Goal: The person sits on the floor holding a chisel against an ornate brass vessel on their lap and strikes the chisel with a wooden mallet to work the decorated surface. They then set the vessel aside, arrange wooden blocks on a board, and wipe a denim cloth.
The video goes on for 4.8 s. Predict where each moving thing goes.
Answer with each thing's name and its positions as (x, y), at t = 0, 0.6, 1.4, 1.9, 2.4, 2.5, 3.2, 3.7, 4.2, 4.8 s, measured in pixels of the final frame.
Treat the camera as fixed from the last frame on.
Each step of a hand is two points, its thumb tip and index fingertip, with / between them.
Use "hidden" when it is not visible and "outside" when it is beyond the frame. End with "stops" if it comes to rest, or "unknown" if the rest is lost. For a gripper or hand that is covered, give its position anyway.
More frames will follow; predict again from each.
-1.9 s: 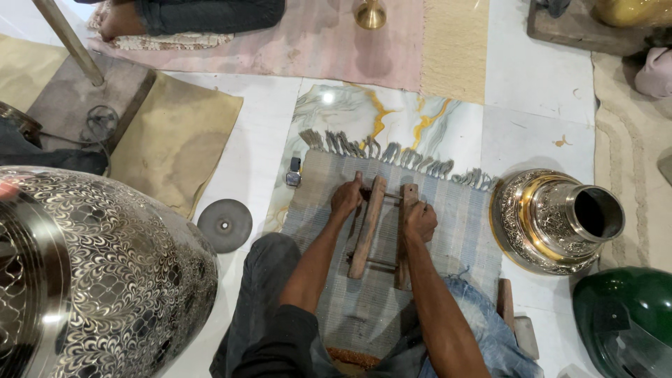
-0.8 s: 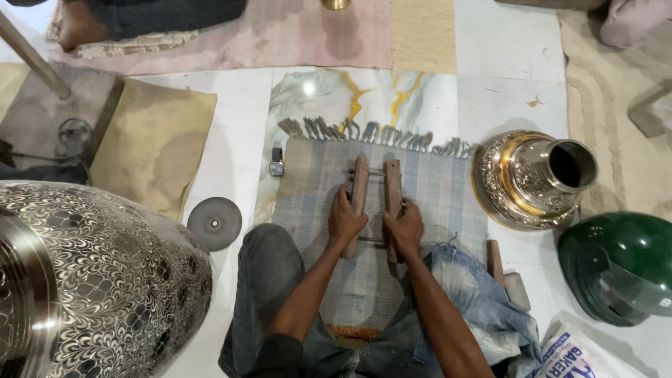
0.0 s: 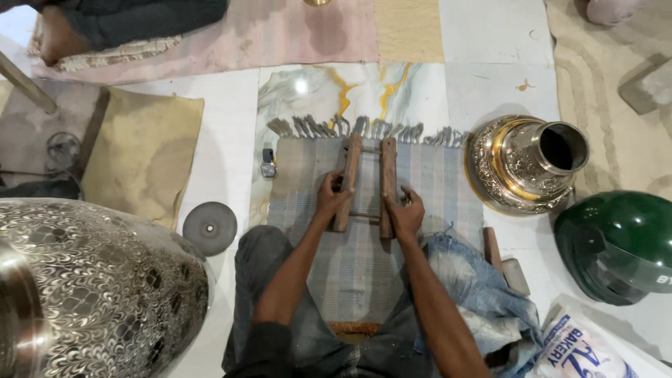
small metal chisel: (404, 200) (393, 228) (400, 225) (399, 225) (399, 225) (399, 225) (398, 225) (396, 223) (396, 223) (383, 227)
left hand: (362, 182)/(348, 157) (359, 220)/(343, 204) (370, 217)/(348, 201) (360, 222)/(337, 226) (357, 221)/(336, 203) (357, 218)/(334, 230) (357, 225)/(331, 209) (356, 216)/(330, 193) (360, 218)/(331, 194) (361, 219)/(333, 193)
right hand: (384, 191)/(405, 183) (378, 222)/(397, 206) (378, 212)/(409, 199) (378, 214)/(400, 202) (378, 214)/(398, 200) (378, 214)/(398, 201) (378, 213)/(396, 200) (377, 212)/(394, 200) (376, 212)/(395, 198) (378, 217)/(390, 195)

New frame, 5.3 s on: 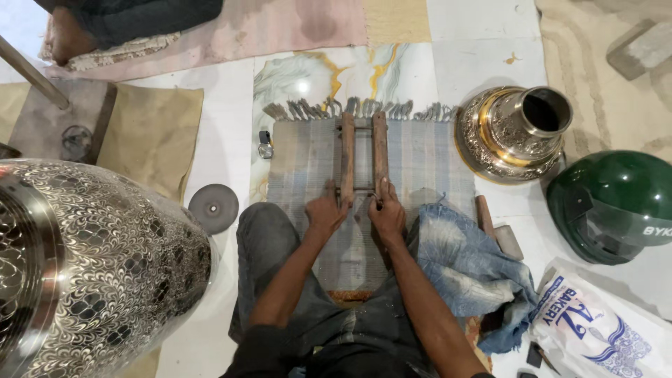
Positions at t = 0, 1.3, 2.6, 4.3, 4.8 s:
blue denim cloth: (472, 271) (472, 271) (465, 273) (396, 80) (367, 88)
small metal chisel: (379, 205) hidden hidden (539, 3) (465, 120)
left hand: (351, 199)/(327, 175) (359, 162)/(340, 135) (366, 209)/(361, 193) outside (310, 132)/(316, 125)
right hand: (372, 193)/(384, 168) (371, 170)/(390, 148) (426, 252)/(456, 241) (492, 4)/(506, 1) (420, 123)/(425, 117)

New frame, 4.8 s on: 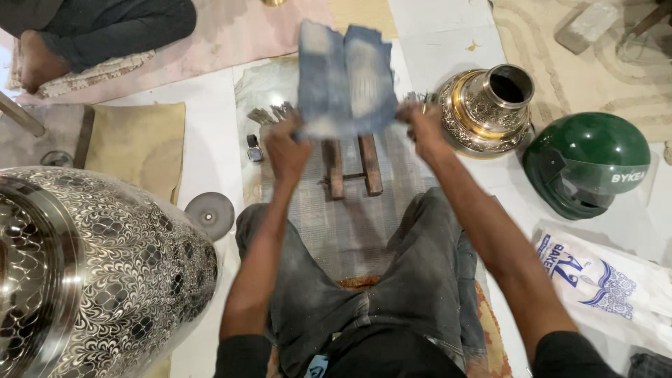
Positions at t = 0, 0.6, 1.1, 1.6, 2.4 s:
blue denim cloth: (346, 82) (349, 134) stops
small metal chisel: (441, 100) (406, 180) (386, 206) (381, 216) (346, 215)
left hand: (297, 130)/(302, 123) (321, 206)/(322, 200) (321, 221)/(320, 215) (378, 217)/(371, 203) (357, 216)/(353, 209)
right hand: (400, 109)/(404, 103) (388, 176)/(391, 169) (386, 200)/(381, 186) (379, 218)/(379, 192) (526, 367)/(542, 355)

